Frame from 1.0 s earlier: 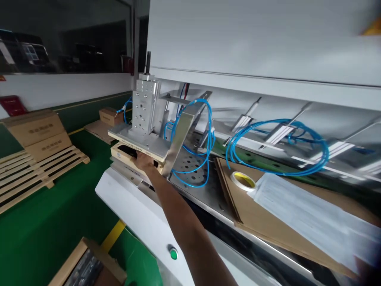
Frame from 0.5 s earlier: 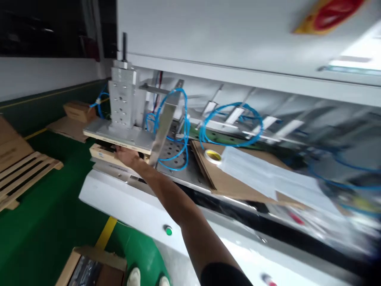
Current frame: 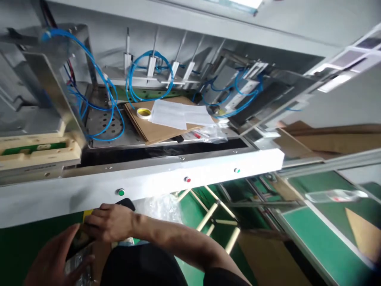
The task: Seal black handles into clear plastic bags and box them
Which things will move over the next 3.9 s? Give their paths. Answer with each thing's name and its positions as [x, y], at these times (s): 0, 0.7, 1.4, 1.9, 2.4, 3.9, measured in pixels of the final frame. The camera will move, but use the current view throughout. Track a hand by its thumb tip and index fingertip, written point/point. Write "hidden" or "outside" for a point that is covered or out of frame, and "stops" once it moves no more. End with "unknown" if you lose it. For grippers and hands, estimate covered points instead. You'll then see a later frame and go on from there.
black plastic handle: [98, 226] [155, 175] [159, 172] [162, 172] [157, 172] [157, 172]
left hand: [90, 246]/[84, 219] [141, 184]/[139, 172] [144, 178]/[146, 168] [147, 178]/[147, 162] [137, 189]/[138, 187] [136, 177]/[137, 177]
right hand: [89, 235]/[83, 230] [161, 189]/[159, 180] [164, 187]/[161, 181] [167, 185]/[163, 181] [168, 182]/[165, 179] [180, 173]/[177, 172]

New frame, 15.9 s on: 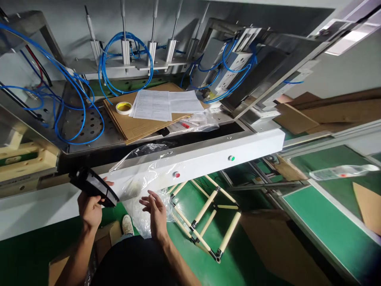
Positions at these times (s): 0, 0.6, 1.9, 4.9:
black plastic handle: hidden [115, 171] hidden outside
clear plastic bag: [140, 165] [149, 158] [153, 152] [149, 148]
right hand: [149, 192]/[145, 190] [151, 152]/[150, 148] [145, 171]/[149, 150] [86, 228]/[75, 225]

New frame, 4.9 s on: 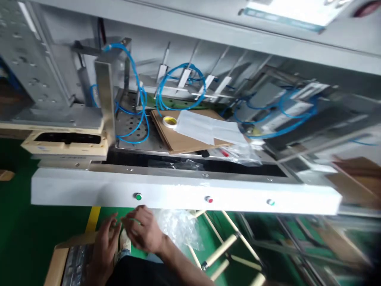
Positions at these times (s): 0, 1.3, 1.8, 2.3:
clear plastic bag: [182, 166] [182, 166] [189, 183] hidden
left hand: [122, 225]/[121, 216] [156, 210]/[150, 199] [164, 204]/[167, 193] [164, 204]/[167, 194]
right hand: [125, 228]/[118, 221] [235, 206]/[234, 198] [200, 169]/[198, 165] unknown

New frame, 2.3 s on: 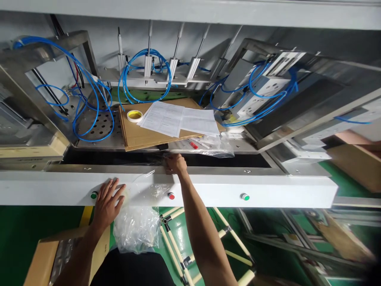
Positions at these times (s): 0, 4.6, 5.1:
black handle in clear plastic bag: hidden outside [148, 269]
left hand: [122, 195]/[125, 185] outside [149, 271]/[143, 263]

